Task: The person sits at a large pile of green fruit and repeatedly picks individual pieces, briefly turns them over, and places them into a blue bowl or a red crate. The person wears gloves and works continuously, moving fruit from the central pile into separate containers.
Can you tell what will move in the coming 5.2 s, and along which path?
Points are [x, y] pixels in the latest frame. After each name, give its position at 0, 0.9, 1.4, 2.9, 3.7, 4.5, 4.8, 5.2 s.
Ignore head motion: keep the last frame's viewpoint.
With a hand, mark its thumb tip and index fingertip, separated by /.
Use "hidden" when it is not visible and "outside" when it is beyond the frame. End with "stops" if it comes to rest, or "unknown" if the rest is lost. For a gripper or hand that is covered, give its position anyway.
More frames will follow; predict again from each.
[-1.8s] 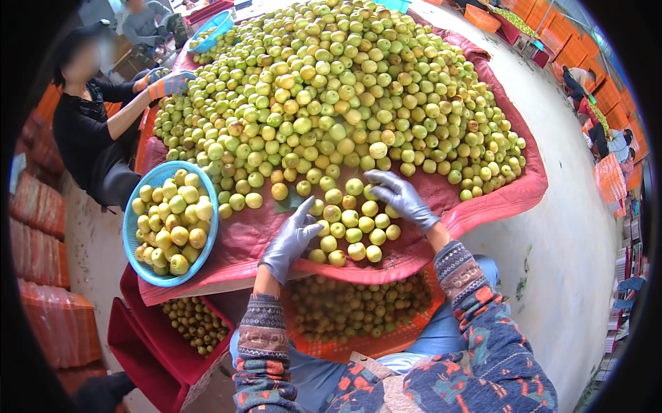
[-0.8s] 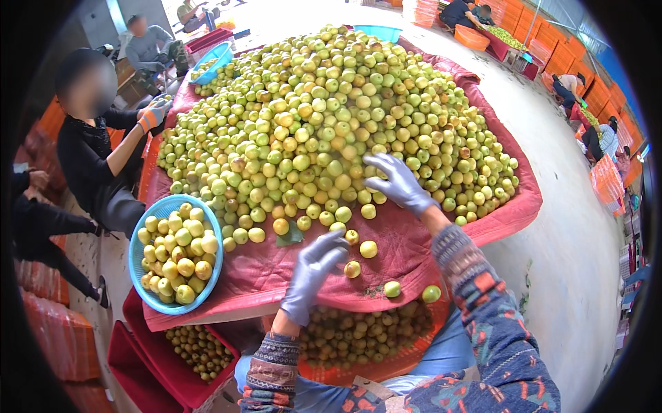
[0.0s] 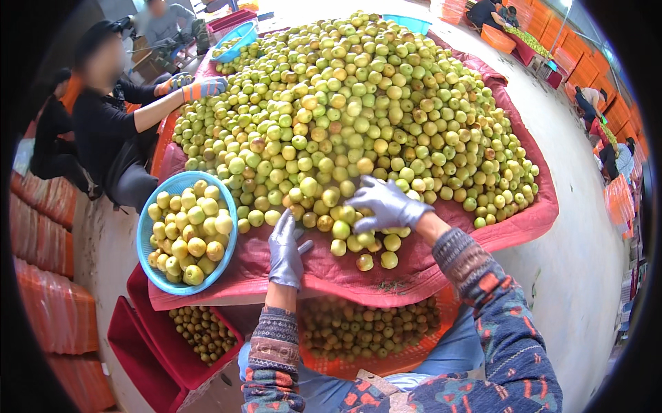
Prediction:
pale green fruit: hidden hidden hidden [361, 242] [357, 266] hidden hidden hidden
yellow-green fruit: hidden hidden hidden hidden hidden [432, 219] [413, 231] hidden
left hand: [291, 217]/[291, 208] [366, 256]/[370, 229] [338, 243]/[338, 213] [369, 246]/[369, 229] [356, 237]/[371, 236] [313, 233]/[309, 219] [319, 257]/[299, 225] [361, 272]/[357, 239]
right hand: [357, 231]/[348, 205] [410, 197]/[398, 181] [438, 223]/[434, 213] [412, 221]/[395, 213] [385, 238]/[377, 214] [431, 220]/[436, 205] [417, 236]/[412, 226] [407, 247]/[396, 239]

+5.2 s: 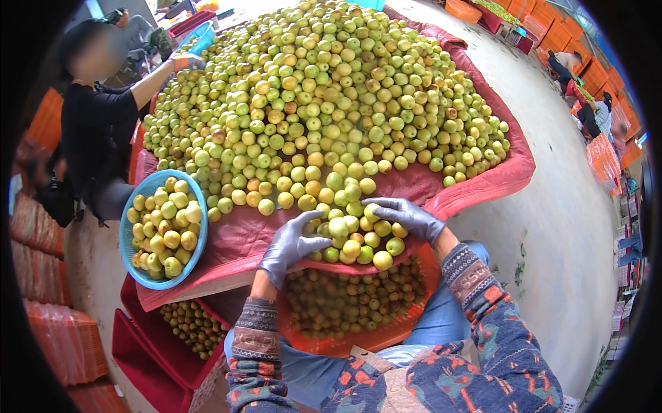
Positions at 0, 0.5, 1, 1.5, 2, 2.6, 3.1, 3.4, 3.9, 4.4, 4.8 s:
bunch of green fruit: [357, 235] [373, 283] hidden hidden hidden hidden hidden hidden hidden hidden hidden
left hand: [331, 243]/[324, 212] [375, 294]/[383, 257] [281, 216]/[250, 182] [292, 202]/[272, 184] [315, 224]/[308, 206] [292, 217]/[262, 189] [314, 224]/[287, 186] [361, 257]/[368, 220] [313, 220]/[318, 209] [276, 230]/[250, 197] [302, 244]/[286, 204]
right hand: [373, 213]/[363, 207] [381, 260]/[366, 249] [349, 145]/[351, 115] [317, 156]/[326, 143] [263, 167]/[255, 146] [264, 172]/[273, 159] [343, 183]/[337, 166] [375, 204]/[372, 181] [334, 191]/[331, 162] [378, 229]/[375, 198] [358, 221]/[353, 199]

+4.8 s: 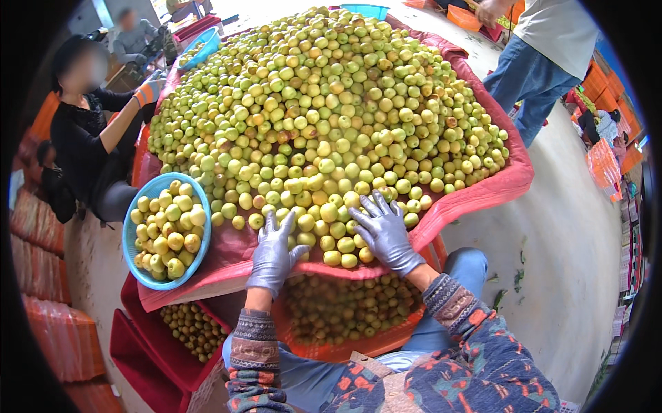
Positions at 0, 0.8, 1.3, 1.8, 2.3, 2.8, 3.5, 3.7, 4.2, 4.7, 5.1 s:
yellow-orange fruit: hidden hidden hidden hidden hidden [290, 210] [271, 217] hidden hidden hidden hidden
pale green fruit: hidden hidden hidden hidden hidden [316, 228] [300, 213] [288, 214] [201, 189] hidden hidden
left hand: [303, 249]/[288, 210] [296, 232]/[288, 215] [282, 227]/[264, 205] [282, 237]/[270, 211] [283, 233]/[275, 212] [302, 217]/[289, 191] [254, 210]/[271, 200] [278, 216]/[268, 200] [222, 226]/[240, 214] [250, 220]/[252, 210] [273, 231]/[263, 214]
right hand: [358, 227]/[354, 206] [354, 221]/[351, 207] [321, 176]/[311, 171] [300, 204]/[299, 201] [297, 206]/[296, 201] [298, 195]/[290, 217] [308, 198]/[293, 199] [280, 227]/[275, 200] [195, 206]/[194, 188] [241, 185]/[238, 161] [373, 228]/[367, 206]

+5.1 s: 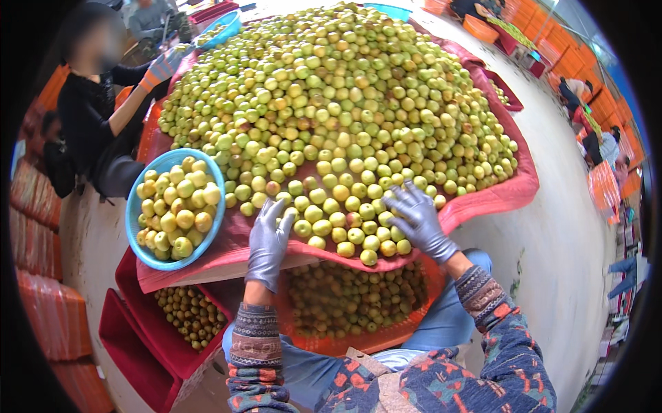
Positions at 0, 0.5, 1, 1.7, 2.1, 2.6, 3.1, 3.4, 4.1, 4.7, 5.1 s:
bunch of green fruit: [341, 229] [341, 229] [355, 233] [370, 288] hidden hidden hidden hidden hidden hidden hidden
bunch of green fruit: hidden hidden hidden hidden hidden hidden hidden hidden [361, 229] [362, 228] [368, 253]
left hand: [288, 217]/[279, 199] [298, 234]/[281, 198] [332, 235]/[324, 193] [374, 280]/[383, 269] [321, 228]/[319, 208] [317, 229]/[319, 201] [323, 232]/[316, 220] [308, 225]/[304, 210] [326, 236]/[320, 202] [341, 248]/[337, 202] [374, 265]/[373, 235]
right hand: [388, 223]/[384, 200] [350, 260]/[347, 236] [380, 228]/[386, 204] [351, 200]/[344, 187] [366, 183]/[365, 174] [387, 260]/[382, 238] [387, 221]/[387, 198] [338, 212]/[333, 196] [371, 176]/[379, 143] [384, 219]/[389, 196] [370, 244]/[375, 227]

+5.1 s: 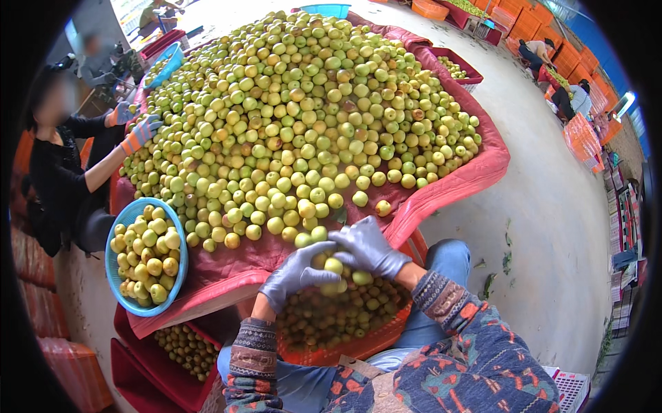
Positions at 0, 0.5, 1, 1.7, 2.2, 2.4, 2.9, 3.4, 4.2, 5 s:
bunch of green fruit: hidden hidden [307, 237] [326, 253] [347, 309] hidden hidden hidden hidden hidden
yellow-green fruit: hidden hidden hidden hidden hidden hidden hidden [336, 194] [257, 230] [236, 263]
yellow-orange fruit: hidden hidden hidden hidden hidden hidden hidden hidden [279, 245] [258, 247]
left hand: [338, 279]/[334, 247] [295, 243]/[280, 204] [288, 258]/[283, 225] [314, 262]/[301, 221] [333, 314]/[348, 283] [331, 285]/[341, 262] [274, 234]/[283, 224] [283, 237]/[289, 226] [255, 241]/[244, 220] [223, 251]/[235, 238]
right hand: [334, 256]/[335, 239] [366, 174]/[384, 146] [327, 237]/[322, 225] [327, 238]/[316, 217] [367, 224]/[354, 214] [385, 174]/[383, 159] [352, 171]/[351, 170] [340, 206]/[329, 181] [263, 222]/[254, 222] [262, 219]/[245, 224]

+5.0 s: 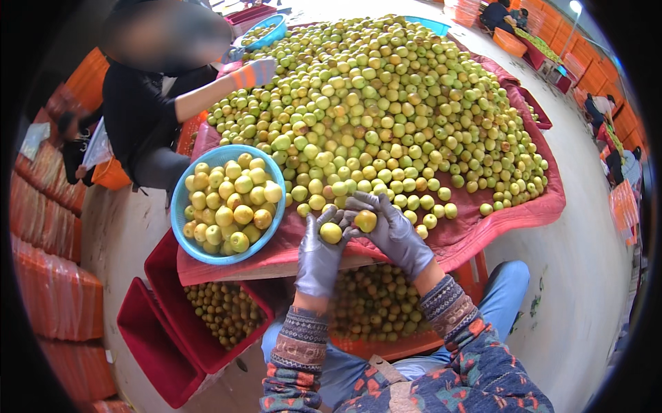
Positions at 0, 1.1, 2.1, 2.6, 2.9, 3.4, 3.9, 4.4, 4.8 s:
yellow-orange fruit: [365, 221] [265, 183] hidden hidden hidden hidden hidden hidden hidden
pale yellow-green fruit: hidden hidden hidden hidden hidden hidden [377, 209] [369, 202] [245, 171]
left hand: [324, 217]/[334, 209] [299, 213]/[322, 206] [299, 209]/[307, 207] [336, 205]/[329, 200] [367, 242]/[354, 212] [373, 246]/[369, 209] [367, 221]/[366, 207] [356, 223]/[353, 212] [349, 233]/[339, 225]
right hand: [382, 196]/[353, 197] [251, 170]/[245, 167] [347, 213]/[336, 194] [427, 217]/[431, 195] [432, 205]/[434, 191] [388, 224]/[386, 214] [388, 210]/[375, 196] [372, 198]/[361, 189] [249, 170]/[246, 155]

